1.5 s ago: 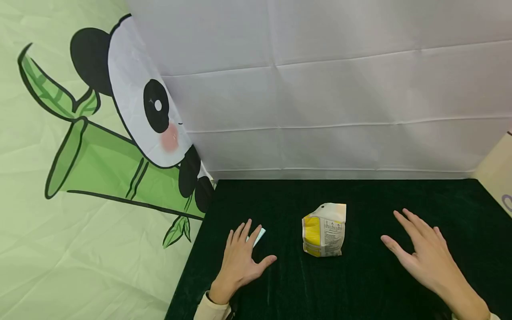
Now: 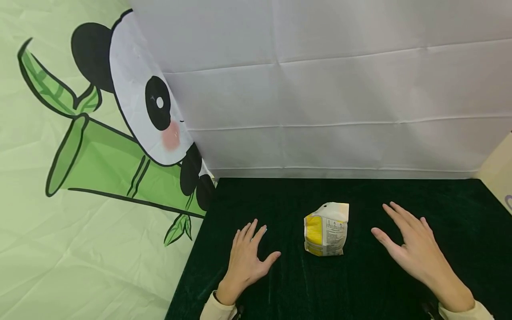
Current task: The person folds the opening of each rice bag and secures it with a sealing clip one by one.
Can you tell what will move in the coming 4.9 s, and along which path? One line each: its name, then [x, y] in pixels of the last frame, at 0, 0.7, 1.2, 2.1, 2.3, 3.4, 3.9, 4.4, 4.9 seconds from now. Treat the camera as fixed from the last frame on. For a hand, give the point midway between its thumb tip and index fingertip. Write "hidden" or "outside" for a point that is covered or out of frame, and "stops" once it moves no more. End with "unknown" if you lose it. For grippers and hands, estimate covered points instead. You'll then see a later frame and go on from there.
left hand: [266, 238] [270, 237] [274, 236] [281, 234] [283, 234] [287, 231] [289, 232] [293, 230] [298, 229]
right hand: [371, 214] [366, 212] [363, 211] [351, 213] unknown

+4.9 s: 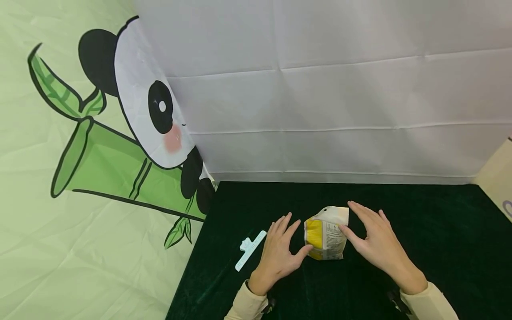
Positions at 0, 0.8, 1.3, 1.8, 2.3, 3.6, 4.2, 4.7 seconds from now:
left hand: [298, 232] [301, 231] [304, 230] [307, 228] [310, 225] [317, 219] [321, 219] [322, 220]
right hand: [336, 214] [335, 214] [331, 213] [329, 211] [328, 208] stops

